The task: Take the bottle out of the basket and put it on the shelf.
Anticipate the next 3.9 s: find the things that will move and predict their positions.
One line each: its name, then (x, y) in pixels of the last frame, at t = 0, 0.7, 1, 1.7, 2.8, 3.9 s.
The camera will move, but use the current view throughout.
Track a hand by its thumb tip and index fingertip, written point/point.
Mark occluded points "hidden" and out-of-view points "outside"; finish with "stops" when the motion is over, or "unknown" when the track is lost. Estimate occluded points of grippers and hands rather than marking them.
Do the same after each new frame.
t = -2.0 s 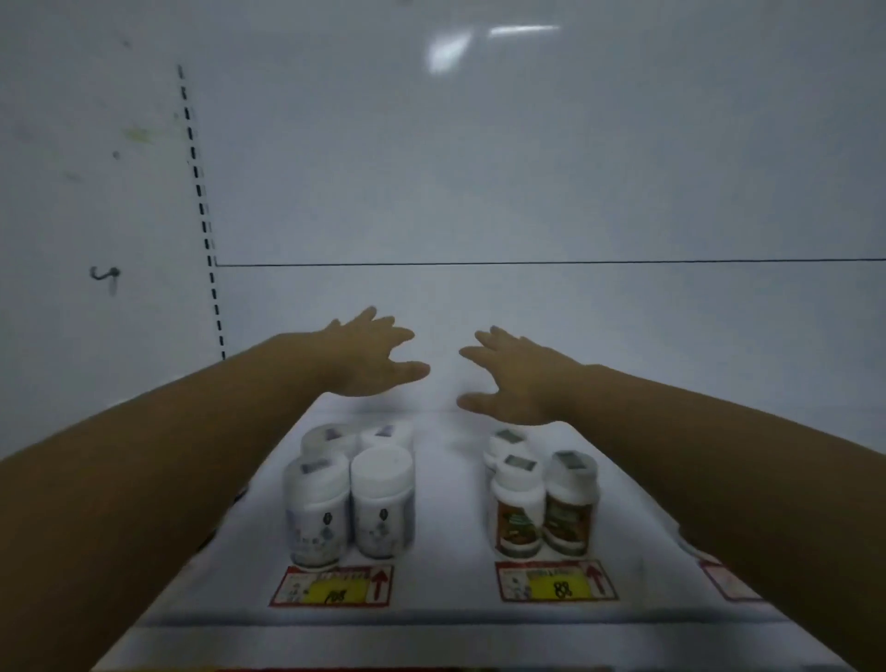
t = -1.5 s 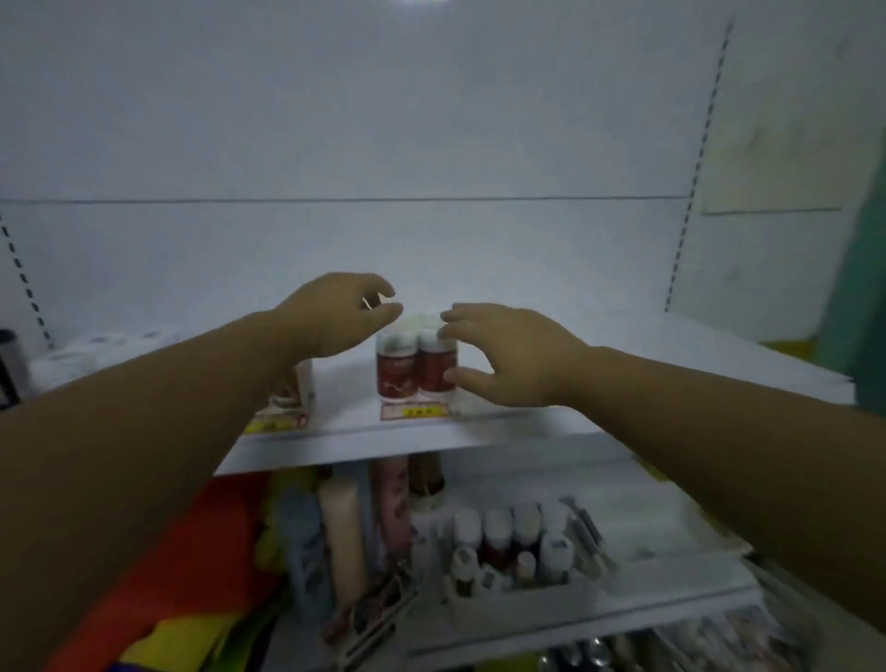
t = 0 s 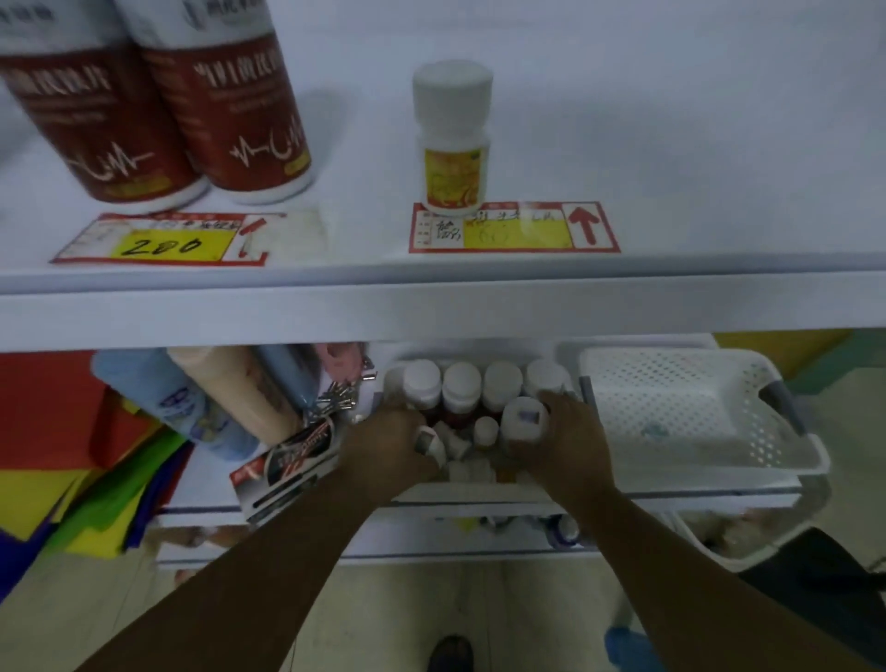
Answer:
wide white bottle with grey label: (525, 423) hidden hidden hidden hidden outside
right hand: (498, 445)/(518, 413) outside/(589, 495) unknown

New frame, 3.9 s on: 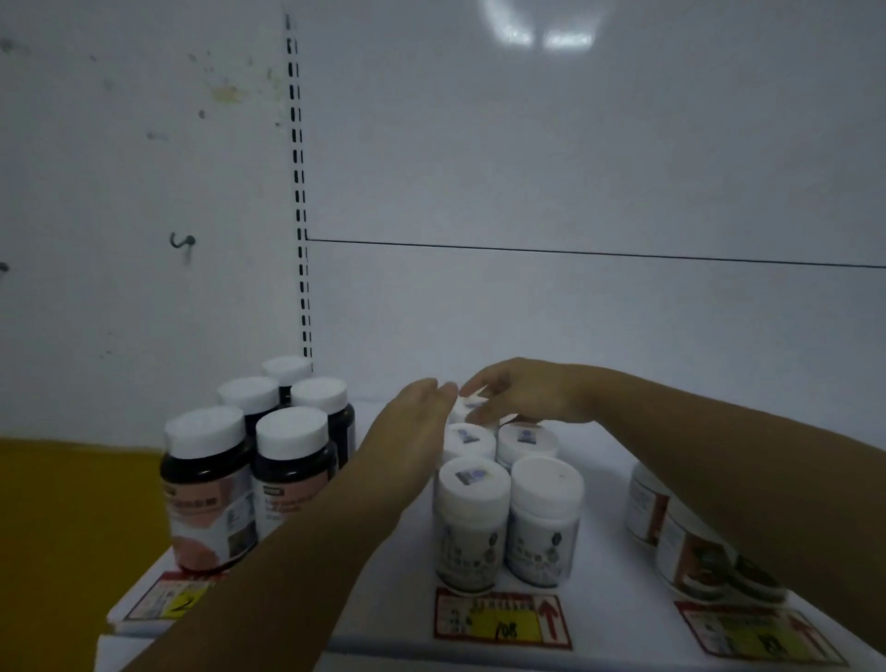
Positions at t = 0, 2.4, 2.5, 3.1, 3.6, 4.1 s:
right hand: (465, 415)/(457, 397) outside outside outside outside outside

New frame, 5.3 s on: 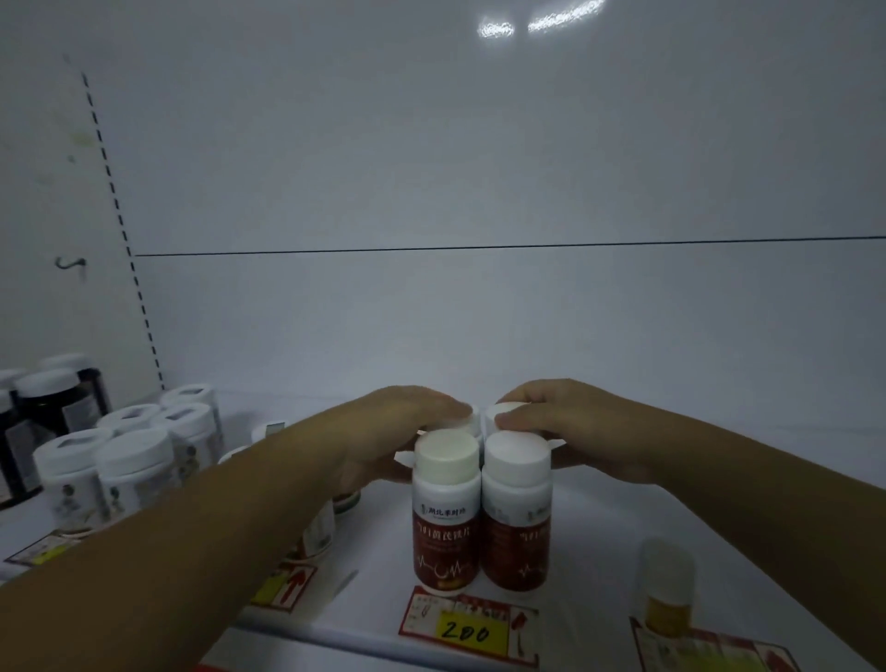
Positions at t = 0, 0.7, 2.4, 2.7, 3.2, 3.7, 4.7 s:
white bottle with red label: (507, 418) (526, 424) stops
white bottle with red label: hidden hidden outside outside outside (419, 282) (462, 397)
white bottle with red label: hidden hidden outside outside outside (589, 320) (513, 402)
left hand: (467, 415)/(466, 417) (476, 371)/(467, 316) outside outside outside (427, 241)/(432, 212) (470, 340)/(451, 310)
right hand: (492, 415)/(488, 419) (509, 408)/(516, 325) outside outside outside (566, 251)/(596, 245) (517, 360)/(517, 306)

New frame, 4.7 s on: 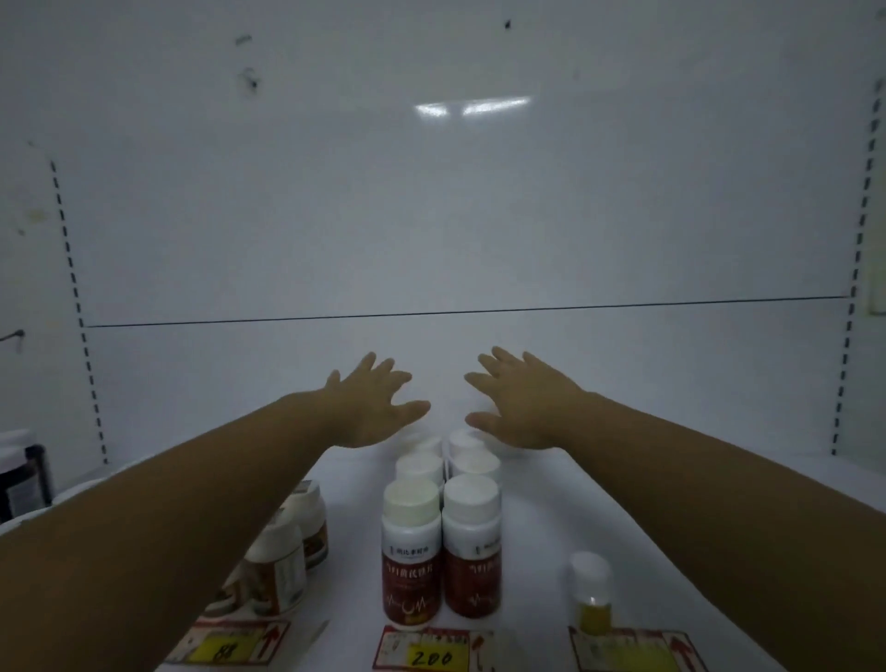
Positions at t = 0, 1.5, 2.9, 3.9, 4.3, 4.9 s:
small white bottle with yellow label: hidden hidden outside (601, 551) (592, 487) (595, 540)
small white bottle with yellow label: hidden hidden outside (705, 613) (652, 597) (641, 592)
left hand: (426, 396)/(408, 370) outside outside (585, 526)/(594, 480) (594, 484)/(604, 446) (585, 538)/(605, 526)
right hand: (466, 412)/(464, 365) outside outside (669, 563)/(679, 544) (628, 575)/(630, 541) (619, 593)/(620, 538)

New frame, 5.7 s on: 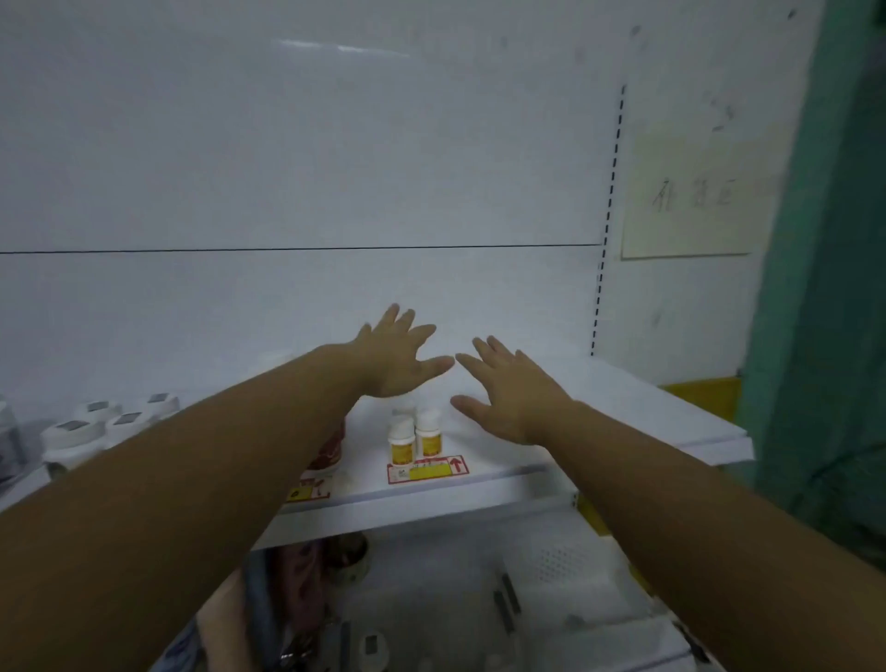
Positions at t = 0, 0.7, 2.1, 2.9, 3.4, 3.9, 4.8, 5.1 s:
small white bottle with yellow label: hidden hidden (422, 601) (371, 562) (392, 357) hidden hidden hidden
small white bottle with yellow label: hidden hidden (473, 599) (417, 554) (459, 373) (431, 398) stops
left hand: (448, 356)/(431, 321) (454, 583)/(459, 553) (423, 590)/(419, 568) (375, 537)/(381, 505) (396, 345)/(394, 331) (410, 384)/(413, 382) (459, 362)/(441, 326) (527, 549)/(528, 522)
right hand: (453, 392)/(457, 347) (525, 613)/(514, 593) (468, 600)/(469, 580) (426, 549)/(420, 533) (448, 388)/(453, 364) (422, 406)/(417, 409) (466, 370)/(465, 335) (543, 527)/(533, 516)

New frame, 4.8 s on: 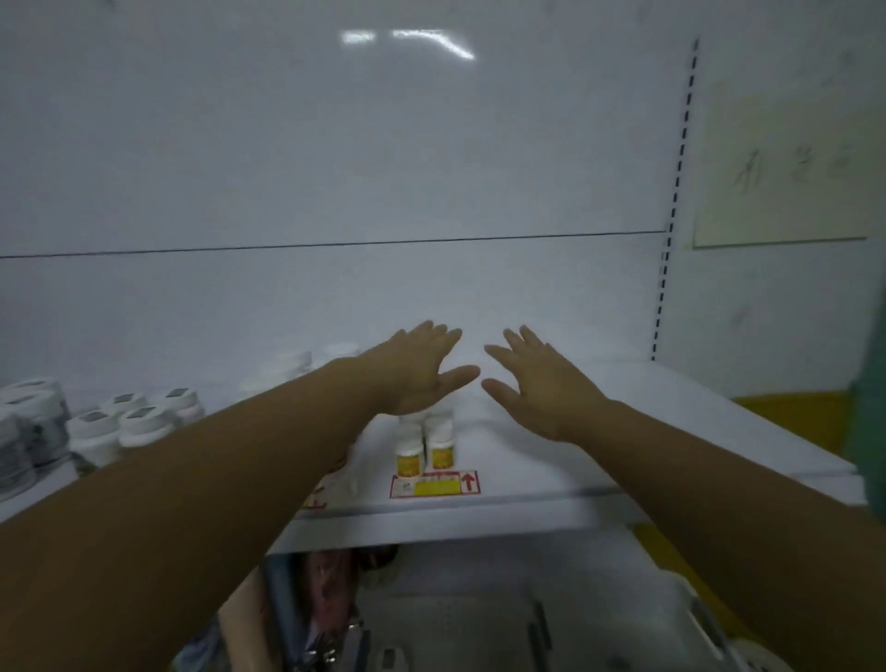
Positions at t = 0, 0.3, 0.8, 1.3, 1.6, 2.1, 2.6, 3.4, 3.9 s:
white bottle with orange vegetable label: (390, 660) (390, 660) (390, 660) outside (404, 653) (416, 659) (365, 432) (241, 322) (62, 329)
small white bottle with yellow label: hidden hidden hidden outside outside (478, 659) (480, 389) (430, 393) hidden
left hand: (473, 366)/(459, 325) (526, 603)/(536, 564) outside/(401, 663) outside/(397, 632) (412, 652)/(409, 616) (421, 644)/(420, 616) (373, 394)/(373, 379) (245, 275)/(252, 273) (53, 293)/(53, 272)
right hand: (483, 376)/(486, 336) (551, 576)/(545, 556) outside/(538, 659) outside outside (471, 642)/(468, 617) (484, 375)/(479, 358) (382, 300)/(383, 321) (26, 318)/(30, 285)

